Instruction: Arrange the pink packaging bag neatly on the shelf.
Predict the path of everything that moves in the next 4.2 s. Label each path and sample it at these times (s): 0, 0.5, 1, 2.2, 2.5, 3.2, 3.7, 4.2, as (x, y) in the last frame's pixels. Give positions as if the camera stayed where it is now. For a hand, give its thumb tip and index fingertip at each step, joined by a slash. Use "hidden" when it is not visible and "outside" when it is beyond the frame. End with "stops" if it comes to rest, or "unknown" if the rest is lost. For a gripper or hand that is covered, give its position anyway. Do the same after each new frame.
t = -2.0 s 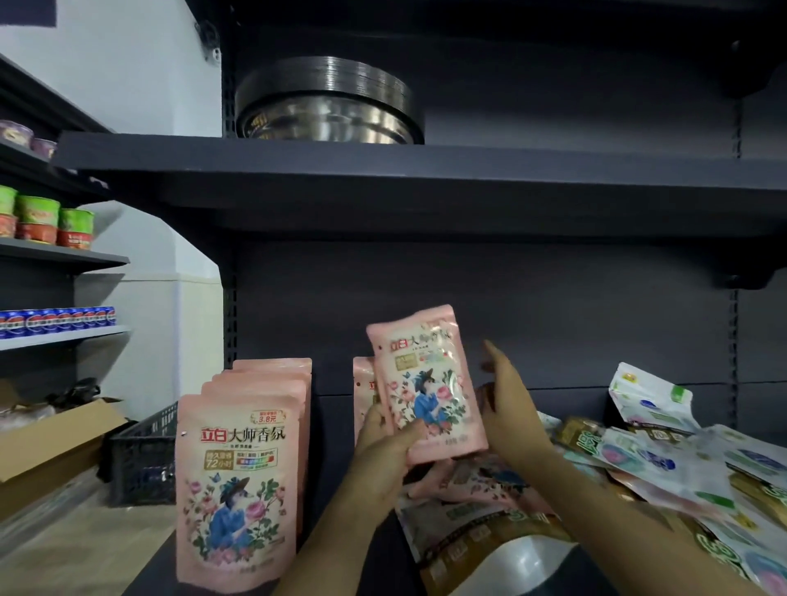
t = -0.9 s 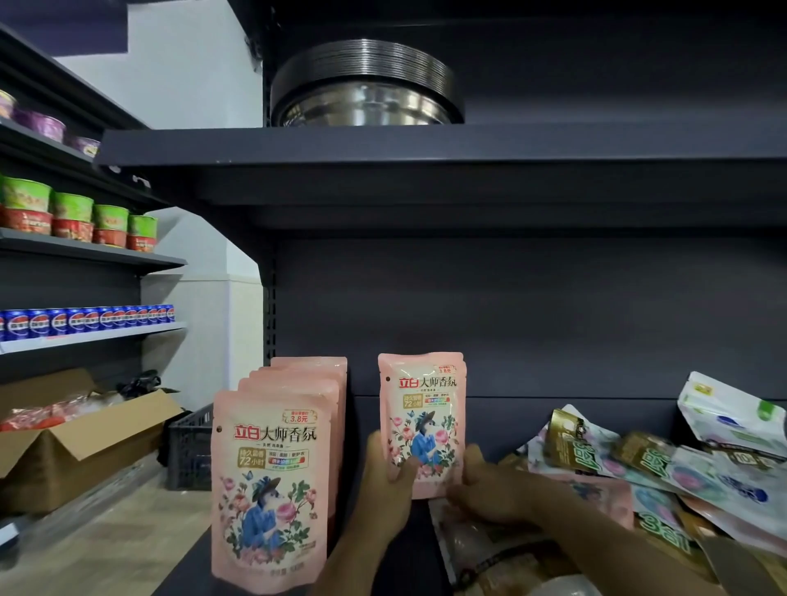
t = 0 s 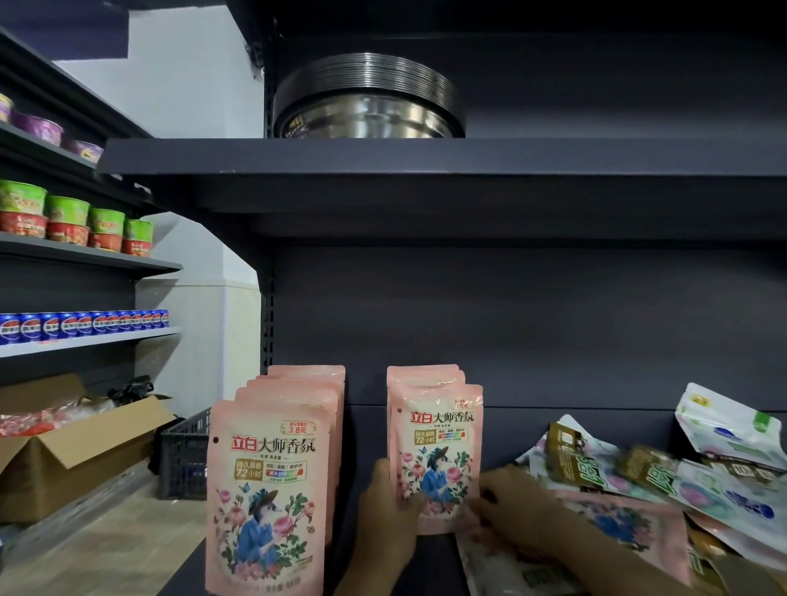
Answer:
pink detergent pouch: (615, 528) (615, 528) (615, 528) (568, 540) (589, 549) (657, 440) (643, 441) (659, 412)
white and gold detergent pouch: (516, 571) (516, 571) (516, 571) (516, 571) outside (618, 492) (637, 494) (658, 489)
left hand: (425, 490)/(413, 471) (424, 486)/(409, 467) (422, 483)/(368, 435) (534, 551)/(460, 503) (556, 563)/(453, 497) (562, 423)/(546, 414) (581, 411)/(570, 426) (627, 393)/(595, 422)
right hand: (467, 494)/(473, 513) (470, 484)/(473, 491) (509, 485)/(494, 479) (573, 554)/(610, 515) (606, 537)/(625, 526) (663, 430)/(673, 440) (650, 439)/(664, 453) (669, 415)/(663, 423)

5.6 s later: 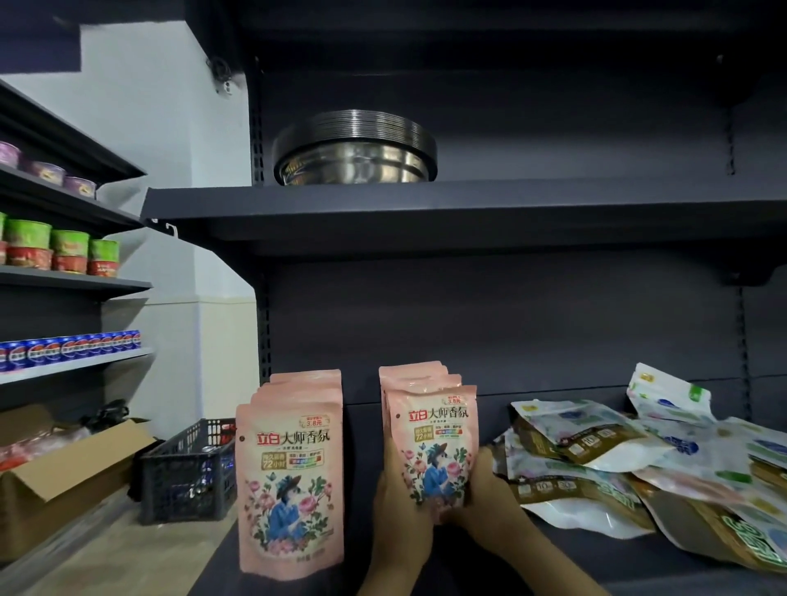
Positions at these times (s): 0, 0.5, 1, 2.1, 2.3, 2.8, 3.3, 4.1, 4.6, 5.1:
pink detergent pouch: (682, 484) (682, 484) (682, 484) (682, 484) (682, 484) (658, 435) (656, 441) (706, 470) (614, 472) (482, 454)
white and gold detergent pouch: (588, 434) (588, 434) (588, 434) (613, 428) (625, 429) (605, 427) (606, 440) stops
left hand: (436, 483)/(402, 420) (431, 482)/(375, 424) (430, 487)/(364, 428) (651, 461)/(628, 451) (651, 458)/(645, 457) (635, 428)/(621, 422) (628, 429)/(619, 420) (716, 472)/(727, 472) (607, 455)/(619, 458) (486, 501)/(467, 448)
right hand: (438, 510)/(463, 468) (430, 502)/(462, 470) (432, 508)/(464, 470) (724, 477)/(722, 455) (725, 479)/(719, 459) (728, 456)/(716, 435) (701, 425)/(692, 460) (726, 467)/(713, 468) (624, 461)/(604, 454) (493, 492)/(497, 456)

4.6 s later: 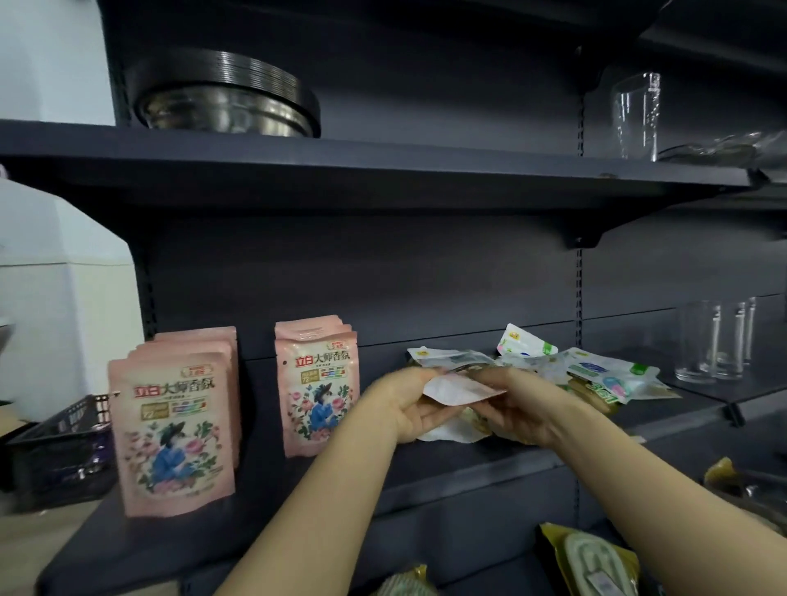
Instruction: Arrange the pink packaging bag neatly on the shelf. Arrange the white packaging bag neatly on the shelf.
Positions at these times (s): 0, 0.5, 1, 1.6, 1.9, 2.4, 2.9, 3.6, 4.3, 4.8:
pink detergent pouch: (460, 391) (361, 388) (325, 401) stops
white and gold detergent pouch: hidden hidden hidden hidden hidden hidden (406, 392) (406, 386) (438, 343) (459, 294)
white and gold detergent pouch: (445, 360) (445, 360) (445, 360) (445, 360) (445, 360) (472, 362) (480, 363) (478, 366) (502, 362) (514, 364)
left hand: (453, 378)/(461, 378) (360, 424)/(348, 384) (323, 452)/(310, 418) (315, 460)/(273, 406) (325, 449)/(261, 401) (429, 350)/(416, 329) (455, 360)/(432, 372) (381, 378)/(375, 382) (384, 344)/(396, 348) (394, 307)/(399, 308)
right hand: (465, 380)/(451, 377) (367, 416)/(371, 387) (322, 460)/(342, 413) (315, 464)/(343, 406) (322, 465)/(346, 403) (448, 365)/(441, 352) (470, 355)/(473, 344) (415, 364)/(407, 366) (438, 358)/(430, 359) (436, 356)/(438, 339)

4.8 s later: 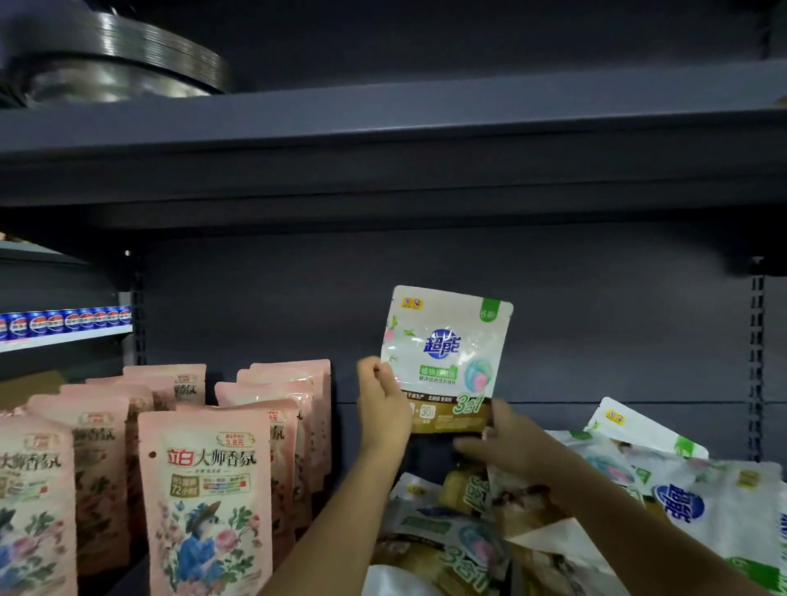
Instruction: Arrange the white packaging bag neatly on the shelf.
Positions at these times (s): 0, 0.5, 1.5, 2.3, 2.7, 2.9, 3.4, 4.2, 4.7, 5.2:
white and gold detergent pouch: (443, 361) (405, 401) (430, 417) (421, 358) stops
white and gold detergent pouch: (437, 547) (437, 547) (437, 547) (454, 543) (438, 501) (435, 401) (420, 413) (425, 431) (427, 432) (426, 370)
white and gold detergent pouch: (572, 492) (623, 499) (623, 499) (623, 499) (623, 499) (623, 499) (623, 499) (623, 499) (623, 499) (630, 520)
left hand: (383, 360)/(391, 362) (355, 414)/(362, 399) (387, 433)/(391, 438) (428, 488)/(403, 486) (392, 396)/(385, 390) (402, 326)/(392, 336) (368, 377)/(366, 376) (416, 473)/(382, 450) (414, 454)/(366, 424) (609, 487)/(525, 487)
right hand: (449, 440)/(467, 408) (423, 436)/(449, 420) (466, 437)/(480, 428) (480, 428)/(486, 427) (465, 394)/(480, 396) (448, 397)/(482, 378) (428, 457)/(459, 427) (447, 465)/(474, 439) (470, 442)/(484, 426) (646, 435)/(646, 423)

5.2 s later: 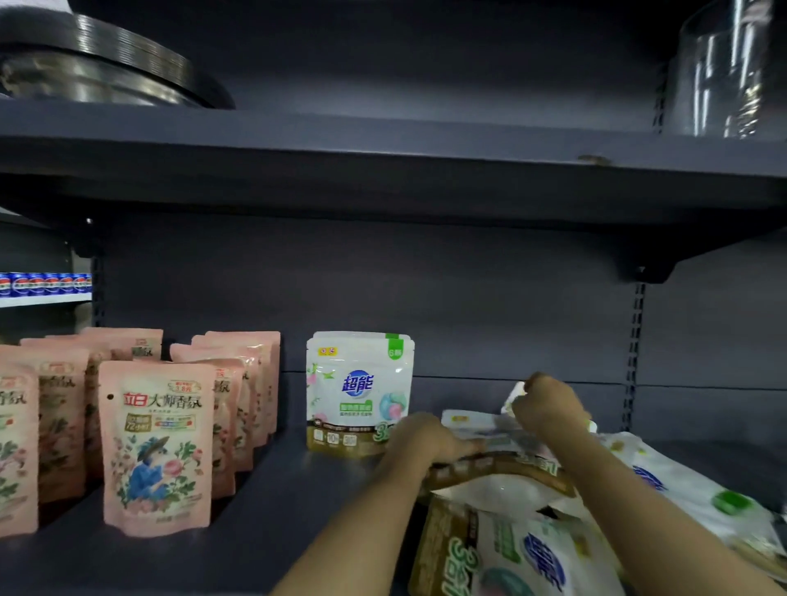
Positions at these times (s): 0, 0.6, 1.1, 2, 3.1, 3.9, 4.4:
white and gold detergent pouch: (498, 461) (439, 329) (338, 404) (360, 417) (352, 417) (349, 353) (349, 353)
white and gold detergent pouch: (639, 482) (639, 482) (639, 482) (639, 482) (639, 482) (561, 473) (509, 369)
left hand: (489, 438)/(433, 441) (426, 341)/(411, 319) (317, 417)/(294, 411) (343, 433)/(319, 430) (301, 389)/(288, 387) (531, 490)/(557, 450) (498, 358)/(497, 363)
right hand: (527, 402)/(532, 394) (440, 348)/(457, 354) (340, 456)/(390, 391) (375, 461)/(407, 417) (423, 415)/(417, 400) (609, 438)/(598, 412) (536, 415)/(538, 384)

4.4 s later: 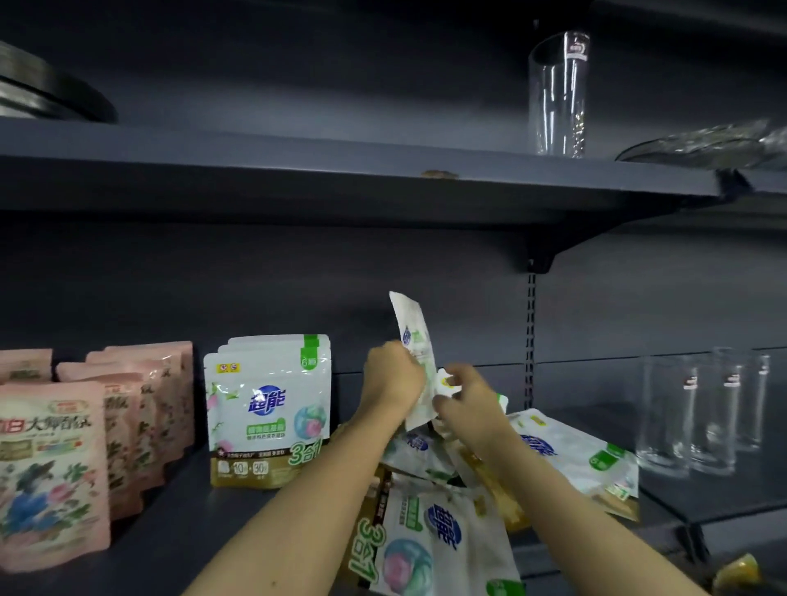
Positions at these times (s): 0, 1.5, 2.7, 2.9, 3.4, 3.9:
white and gold detergent pouch: (414, 359) (219, 437) (123, 376) stops
white and gold detergent pouch: (480, 461) (360, 308) (254, 438) (259, 437) (263, 436) (267, 432)
left hand: (401, 350)/(403, 354) (236, 372)/(269, 383) (228, 438)/(214, 435) (242, 439)/(235, 428) (242, 443)/(246, 427) (248, 441)/(246, 423)
right hand: (436, 397)/(440, 370) (343, 373)/(357, 359) (286, 474)/(302, 455) (293, 469)/(308, 446) (294, 483)/(305, 458) (300, 470)/(314, 445)

